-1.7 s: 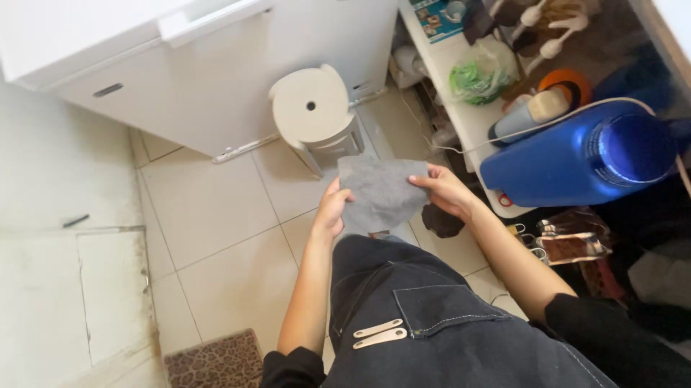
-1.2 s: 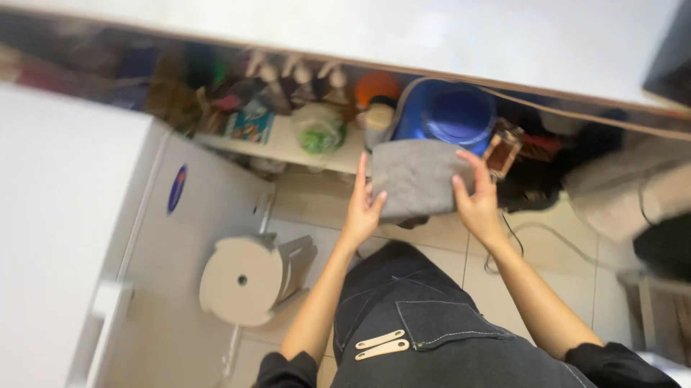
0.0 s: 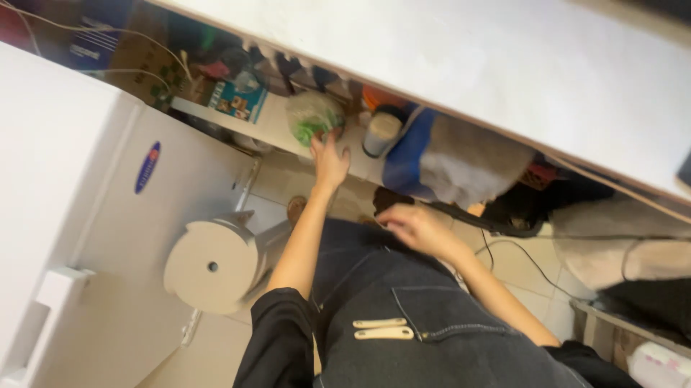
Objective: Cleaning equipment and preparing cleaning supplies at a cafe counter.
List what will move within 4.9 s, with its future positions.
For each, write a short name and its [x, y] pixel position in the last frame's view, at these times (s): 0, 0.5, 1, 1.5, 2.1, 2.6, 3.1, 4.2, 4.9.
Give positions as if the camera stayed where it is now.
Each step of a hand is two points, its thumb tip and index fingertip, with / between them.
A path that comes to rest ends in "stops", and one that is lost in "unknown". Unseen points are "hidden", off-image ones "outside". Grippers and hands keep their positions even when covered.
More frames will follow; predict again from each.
green and clear plastic bag: [314, 116] [343, 171] [358, 164] [336, 171] [340, 168] [355, 151] [369, 121] [381, 109] [385, 199]
left hand: [348, 149]/[339, 126] [325, 144]/[328, 137] [314, 140]/[315, 125] [284, 173]/[293, 145] [275, 181]/[290, 150] [311, 186]/[317, 131] [329, 203]/[311, 153] [348, 212]/[353, 200] [237, 104]/[290, 139]
right hand: [390, 228]/[381, 220] [324, 213]/[326, 201] [355, 197]/[378, 174] [339, 185]/[351, 173] [351, 178]/[344, 164] [334, 199]/[337, 153] [366, 98]/[357, 80] [375, 178]/[374, 146] [373, 183]/[364, 159]

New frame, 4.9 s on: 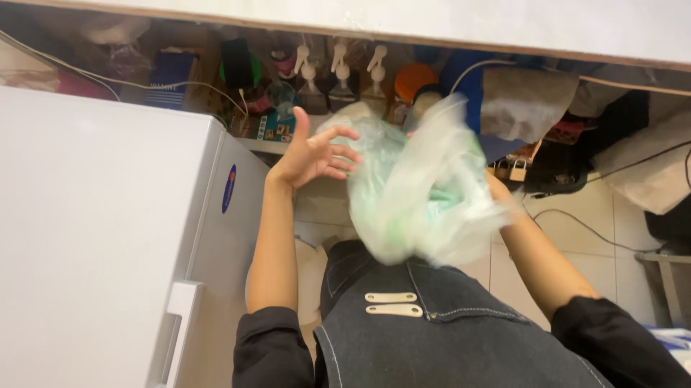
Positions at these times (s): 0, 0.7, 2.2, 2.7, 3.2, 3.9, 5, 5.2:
green and clear plastic bag: [421, 183] [378, 217] [440, 193] [452, 191] [470, 192] [443, 183] [314, 147] [340, 163]
white paper napkin: hidden hidden hidden hidden hidden [366, 154] [198, 76] [211, 87]
left hand: [299, 110]/[345, 133] [369, 197]/[381, 190] [389, 168]/[378, 162] [399, 179]/[396, 177] [399, 172]/[397, 171] [341, 150]/[342, 150] [283, 162]/[288, 160] [297, 163]/[304, 161]
right hand: [426, 156]/[413, 138] [441, 178]/[424, 142] [399, 164]/[390, 158] [408, 175]/[396, 171] [416, 178]/[410, 186] [389, 182]/[376, 162] [190, 52]/[195, 50] [206, 53]/[210, 59]

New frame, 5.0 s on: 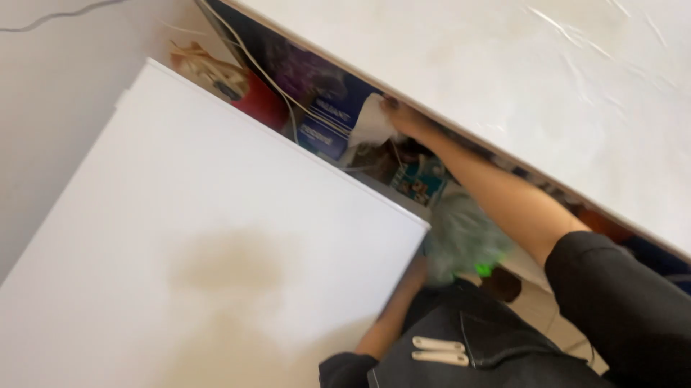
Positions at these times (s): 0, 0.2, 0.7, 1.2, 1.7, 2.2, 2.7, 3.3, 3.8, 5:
green and clear plastic bag: [464, 239] [492, 274] [480, 258] [537, 254] [594, 332] outside outside outside outside outside
white paper napkin: [371, 123] [367, 126] [354, 121] stops
left hand: [422, 240]/[427, 239] [438, 248]/[445, 247] [436, 254]/[441, 254] [452, 241]/[463, 244] [525, 258]/[538, 258] [672, 317]/[677, 298] outside outside [619, 345]/[624, 324] [637, 348]/[648, 350]
right hand: [380, 104]/[382, 99] [384, 96]/[381, 99] [395, 113]/[400, 107] [577, 289]/[582, 271] [649, 363]/[639, 334] outside outside outside outside outside

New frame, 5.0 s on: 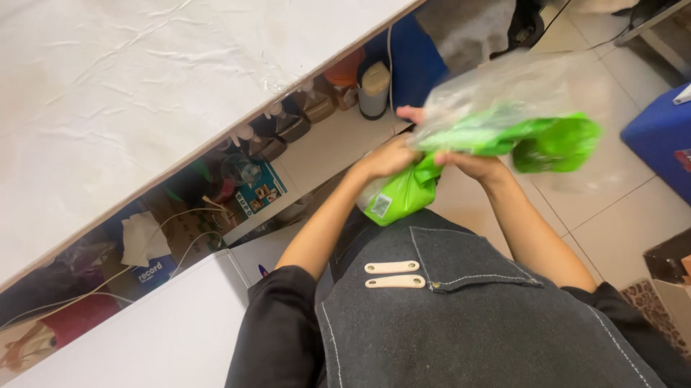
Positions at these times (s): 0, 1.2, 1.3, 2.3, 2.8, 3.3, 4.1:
green and clear plastic bag: [480, 129] [509, 126] [511, 133] [375, 170] [311, 214] [316, 200] [342, 184]
blue-handled scissors: hidden hidden hidden hidden hidden outside [464, 173]
left hand: [420, 154]/[430, 143] [403, 83]/[409, 111] [409, 81]/[417, 108] [345, 181]/[351, 180] [303, 215]/[298, 190] [313, 205]/[292, 161] [354, 171]/[305, 129]
right hand: [436, 162]/[411, 112] [554, 166]/[546, 83] [585, 183]/[582, 85] [396, 6]/outside unknown

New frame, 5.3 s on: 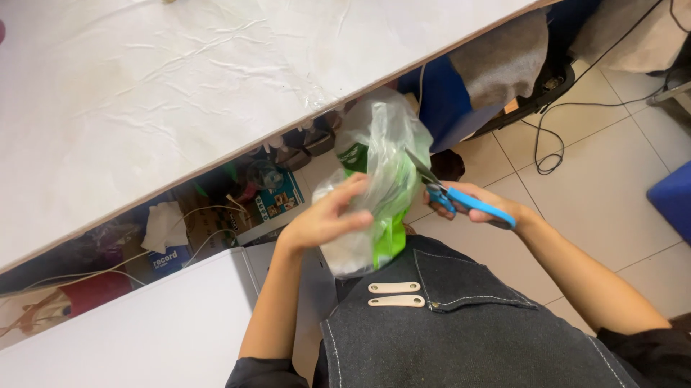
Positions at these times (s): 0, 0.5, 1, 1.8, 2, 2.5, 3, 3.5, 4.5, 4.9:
green and clear plastic bag: [376, 185] [394, 166] [404, 166] [404, 183] [403, 179] [400, 180] [382, 156] [388, 165] [403, 165] [401, 173]
blue-handled scissors: [451, 196] [455, 214] [472, 216] [442, 223] [440, 221] [436, 207] [456, 218] [464, 206] [447, 207] [441, 208]
left hand: [367, 219]/[379, 187] [381, 219]/[397, 166] [394, 214]/[413, 157] [413, 225]/[433, 185] [414, 221]/[436, 183] [404, 206]/[430, 155] [371, 196]/[393, 144] [380, 212]/[410, 153] [407, 208]/[430, 144] [404, 218]/[437, 161]
right hand: [475, 224]/[426, 207] [469, 251]/[431, 203] [493, 251]/[452, 211] [446, 255]/[432, 237] [439, 252]/[427, 233] [465, 240]/[422, 227] [489, 249]/[438, 226] [498, 237]/[449, 221] [446, 239]/[437, 228] [483, 240]/[417, 216]

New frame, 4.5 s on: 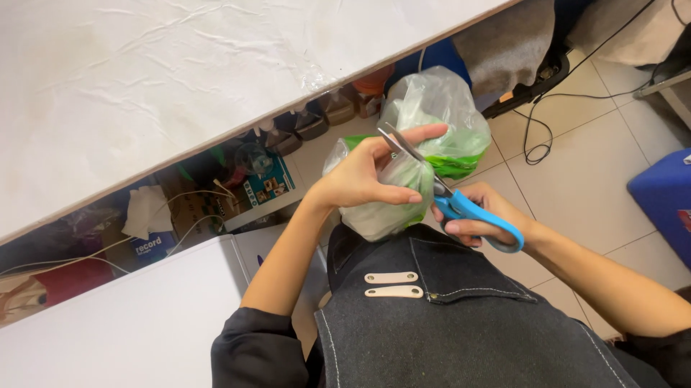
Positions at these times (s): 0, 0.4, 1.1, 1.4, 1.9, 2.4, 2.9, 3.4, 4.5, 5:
green and clear plastic bag: [412, 156] [410, 165] [409, 173] [402, 174] [399, 158] [395, 148] [391, 163] [411, 168] [425, 155] [427, 169]
blue-handled scissors: [451, 200] [449, 202] [454, 207] [452, 206] [453, 203] [472, 228] [465, 231] [450, 206] [450, 212] [462, 202]
left hand: [415, 202]/[442, 134] [413, 213]/[449, 153] [429, 197]/[430, 184] [427, 187]/[427, 173] [401, 153]/[400, 157] [375, 154]/[395, 127] [377, 180]/[412, 136] [423, 197]/[448, 155] [428, 190]/[426, 176] [435, 167]/[435, 168]
right hand: [450, 233]/[440, 222] [494, 237]/[421, 209] [486, 239]/[438, 217] [458, 234]/[442, 224] [500, 235]/[426, 224] [528, 265]/[445, 242] [508, 268]/[444, 247] [482, 248]/[425, 215] [486, 252]/[418, 219] [522, 243]/[425, 212]

